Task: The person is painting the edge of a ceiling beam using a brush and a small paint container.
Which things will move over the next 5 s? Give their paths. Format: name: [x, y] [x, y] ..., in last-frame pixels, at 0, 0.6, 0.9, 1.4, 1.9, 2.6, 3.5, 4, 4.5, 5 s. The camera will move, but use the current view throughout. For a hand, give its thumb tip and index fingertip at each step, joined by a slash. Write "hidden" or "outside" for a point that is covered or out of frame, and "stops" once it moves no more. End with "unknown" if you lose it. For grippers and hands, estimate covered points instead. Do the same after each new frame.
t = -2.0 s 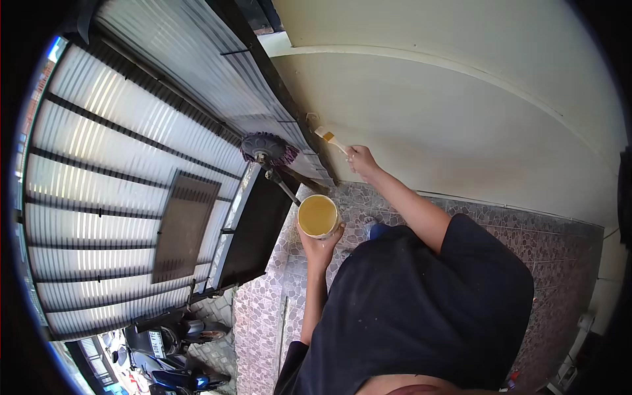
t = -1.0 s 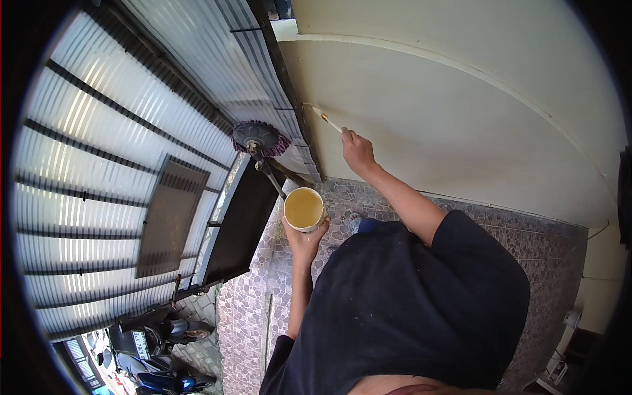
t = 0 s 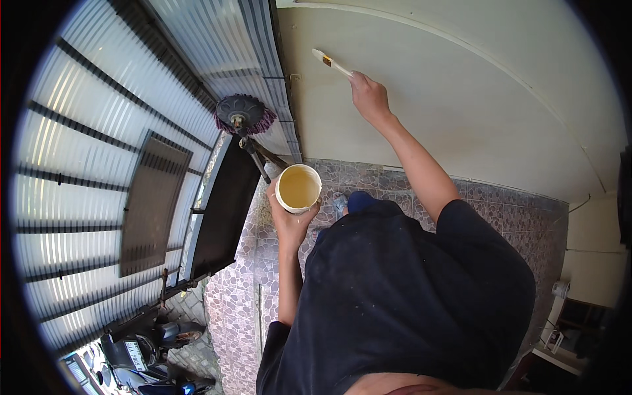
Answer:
small white paint container: [298, 189] [315, 202] [320, 204] [365, 210] [378, 253] [384, 321] [362, 363] [369, 366] [376, 379] outside
wooden paintbrush with red tip: [334, 65] [368, 83] [429, 138] [400, 95] [449, 135] [406, 263] [347, 312] [336, 334] [348, 356] [357, 394]
left hand: [319, 201]/[283, 178] [333, 216]/[298, 188] [341, 218]/[308, 191] [384, 227]/[360, 197] [401, 260]/[380, 243] [399, 331]/[376, 313] [384, 359]/[346, 367] [387, 353]/[357, 374] [391, 366]/[368, 389] [400, 388]/outside
right hand: [356, 81]/[357, 77] [383, 98]/[385, 96] [430, 148]/[426, 148] [406, 99]/[411, 117] [450, 137]/[444, 151] [397, 283]/[405, 280] [364, 324]/[363, 316] [365, 335]/[359, 331] [369, 353]/[370, 349] [378, 384]/[373, 381]

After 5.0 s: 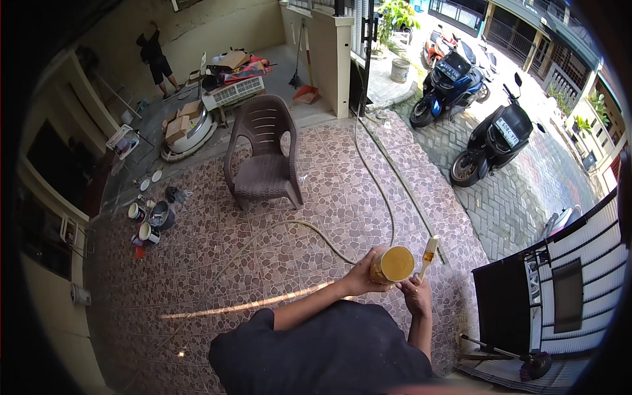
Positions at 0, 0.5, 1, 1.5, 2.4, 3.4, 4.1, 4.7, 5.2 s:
small white paint container: [393, 266] [381, 266] [390, 300] [372, 319] [271, 363] [295, 338] [266, 347] [221, 365] [220, 361]
wooden paintbrush with red tip: [428, 260] [425, 246] [436, 276] [422, 286] [304, 337] [343, 304] [296, 317] [206, 362] [200, 362]
left hand: [389, 289]/[389, 250] [387, 291]/[375, 253] [399, 323]/[387, 287] [382, 342]/[368, 308] [285, 380]/[259, 354] [311, 353]/[288, 330] [284, 361]/[248, 340] [241, 374]/[207, 360] [237, 362]/[205, 358]
right hand: [402, 277]/[413, 280] [403, 269]/[418, 271] [416, 301]/[429, 300] [405, 313]/[417, 309] [300, 363]/[311, 360] [330, 331]/[342, 331] [291, 347]/[303, 344] [215, 367]/[235, 368] [207, 361]/[221, 358]

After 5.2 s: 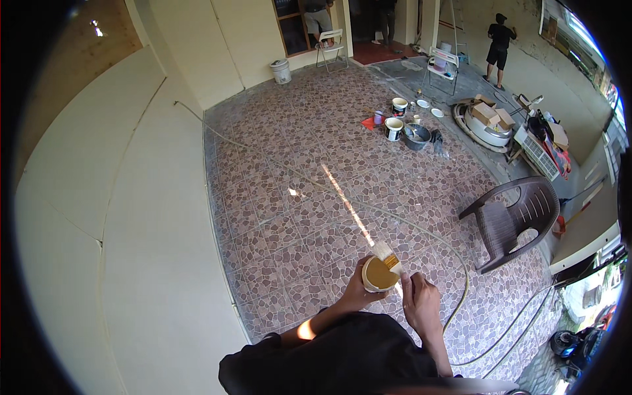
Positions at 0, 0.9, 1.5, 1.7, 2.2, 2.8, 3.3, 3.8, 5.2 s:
small white paint container: [380, 275] [370, 271] [302, 270] [292, 272] [284, 241] [294, 237] [295, 236] [295, 231] [307, 212]
wooden paintbrush with red tip: [395, 266] [383, 260] [299, 257] [286, 258] [272, 221] [264, 199] [260, 161] [275, 171] [287, 162]
left hand: [389, 293]/[374, 256] [387, 282]/[363, 255] [324, 269]/[301, 260] [310, 265]/[298, 264] [299, 232]/[291, 235] [307, 221]/[290, 233] [310, 222]/[285, 239] [314, 224]/[281, 237] [328, 202]/[297, 218]
right hand: [406, 276]/[412, 288] [392, 266]/[398, 250] [310, 258]/[310, 244] [296, 257]/[295, 246] [282, 216]/[275, 212] [275, 189]/[273, 197] [268, 154]/[265, 157] [274, 151]/[276, 162] [280, 144]/[285, 154]

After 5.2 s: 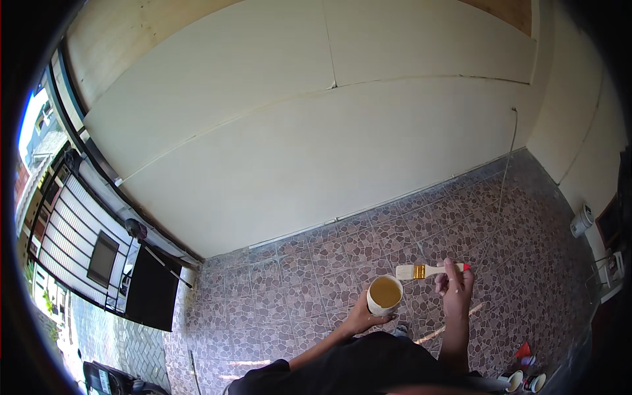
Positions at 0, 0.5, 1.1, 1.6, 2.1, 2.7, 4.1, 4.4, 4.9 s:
small white paint container: [385, 294] [419, 292] [406, 291] [410, 287] [458, 284] [483, 246] [519, 202] [527, 196] [534, 185]
wooden paintbrush with red tip: [429, 271] [465, 265] [457, 265] [460, 277] [510, 281] [523, 232] [557, 191] [556, 184] [558, 178]
left hand: [393, 317]/[381, 283] [426, 311]/[407, 278] [415, 312]/[409, 285] [415, 309]/[414, 280] [463, 308]/[463, 284] [487, 266]/[486, 246] [526, 217]/[522, 205] [535, 209]/[529, 198] [538, 196]/[536, 182]
right hand: [450, 260]/[441, 267] [483, 252]/[476, 261] [476, 256]/[469, 264] [479, 275]/[473, 280] [526, 280]/[523, 283] [536, 230]/[531, 234] [564, 191]/[562, 194] [563, 184]/[561, 187] [566, 177]/[565, 179]

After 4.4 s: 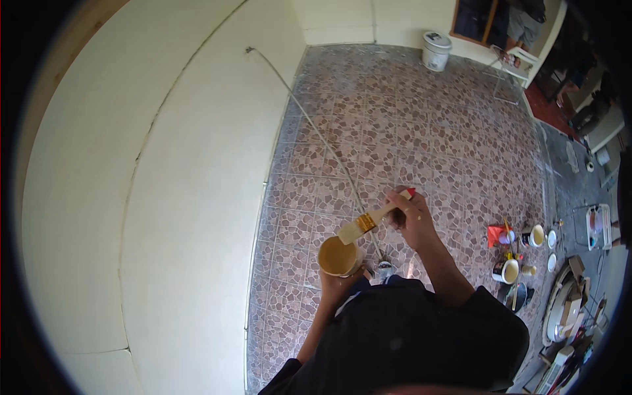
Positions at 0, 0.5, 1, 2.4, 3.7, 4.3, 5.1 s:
small white paint container: [339, 257] [338, 205] [365, 141] [355, 48] [348, 22] [318, 27] [302, 25]
wooden paintbrush with red tip: [373, 217] [370, 173] [396, 104] [377, 25] outside outside [302, 4]
left hand: [365, 267]/[345, 247] [357, 220]/[338, 193] [387, 151]/[361, 134] [370, 52]/[350, 46] [362, 21]/[341, 22] [333, 25]/[313, 30] [314, 25]/[293, 27]
right hand: [391, 194]/[389, 203] [386, 152]/[387, 156] [408, 90]/[408, 93] [385, 18]/[385, 20] outside outside [299, 2]/[302, 3]

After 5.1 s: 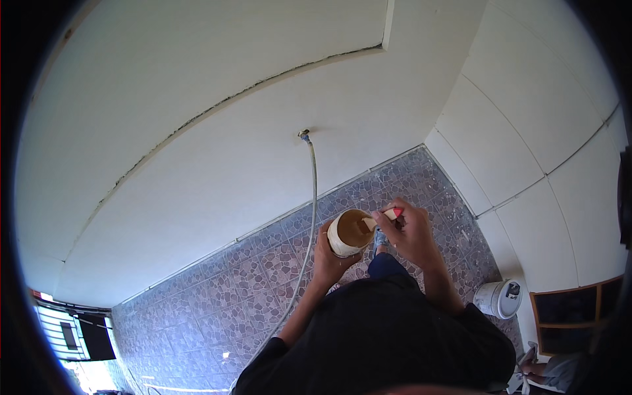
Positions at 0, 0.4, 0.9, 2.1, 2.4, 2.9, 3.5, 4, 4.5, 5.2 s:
small white paint container: [351, 232] [358, 193] [374, 156] [352, 167] [350, 170] [348, 169] [343, 166] [330, 169] [318, 171] [335, 128]
wooden paintbrush with red tip: [378, 220] [379, 158] [391, 117] [368, 137] [366, 140] [360, 139] [353, 141] [341, 151] [335, 144] [355, 94]
left hand: [363, 252]/[337, 220] [373, 208]/[345, 183] [389, 168]/[361, 147] [366, 177]/[329, 156] [364, 179]/[327, 159] [363, 183]/[329, 162] [357, 182]/[326, 162] unknown
right hand: [377, 214]/[383, 216] [375, 154]/[383, 159] [389, 114]/[391, 117] [363, 135]/[368, 135] [360, 138]/[367, 138] [367, 138]/[367, 135] [358, 147]/[357, 140] [348, 153]/[348, 148] [350, 130]/[346, 137] [365, 86]/[361, 90]

